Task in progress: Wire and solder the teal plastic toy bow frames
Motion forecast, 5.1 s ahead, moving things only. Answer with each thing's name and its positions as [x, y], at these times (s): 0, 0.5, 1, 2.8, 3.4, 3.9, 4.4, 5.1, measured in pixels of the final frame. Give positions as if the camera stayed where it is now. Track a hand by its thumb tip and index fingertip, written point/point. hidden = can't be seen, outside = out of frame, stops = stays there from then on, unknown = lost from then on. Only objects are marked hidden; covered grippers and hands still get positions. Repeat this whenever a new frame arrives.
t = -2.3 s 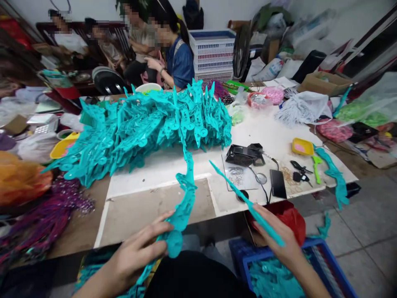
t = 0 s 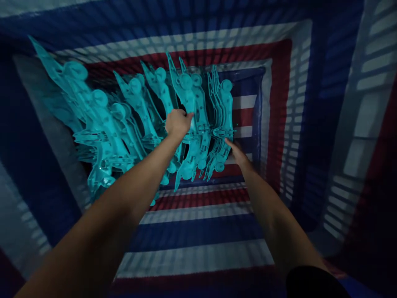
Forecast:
large bundle of teal bow frames: [197, 124] [193, 122] [186, 125] hidden hidden hidden hidden hidden
left hand: [193, 115]/[188, 118] [192, 120]/[174, 115] [175, 127]/[155, 117] unknown
right hand: [226, 138]/[224, 136] [224, 134]/[218, 134] [224, 129]/[210, 132] unknown

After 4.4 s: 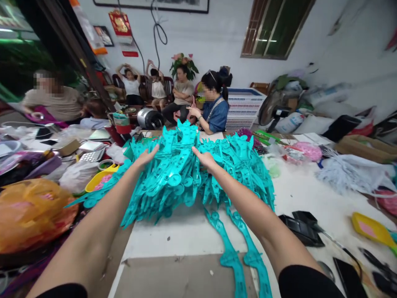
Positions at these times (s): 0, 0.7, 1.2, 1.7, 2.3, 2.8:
large bundle of teal bow frames: [174, 170] [193, 183] [251, 226] hidden hidden hidden
left hand: [157, 144]/[149, 146] [203, 162]/[189, 148] unknown
right hand: [192, 147]/[197, 152] [210, 220]/[201, 212] [243, 290]/[241, 268] unknown

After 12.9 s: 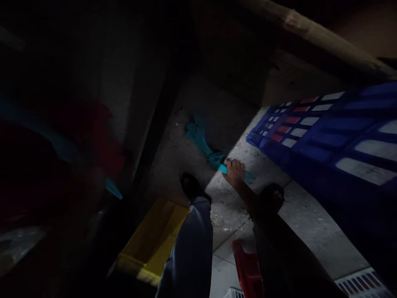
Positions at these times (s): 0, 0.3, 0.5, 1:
teal plastic bow frame: [215, 159] [224, 173] [239, 230] hidden
teal plastic bow frame: hidden [155, 234] outside hidden
right hand: [224, 174]/[228, 163] [223, 201]/[229, 191] [258, 294]/[252, 249] unknown

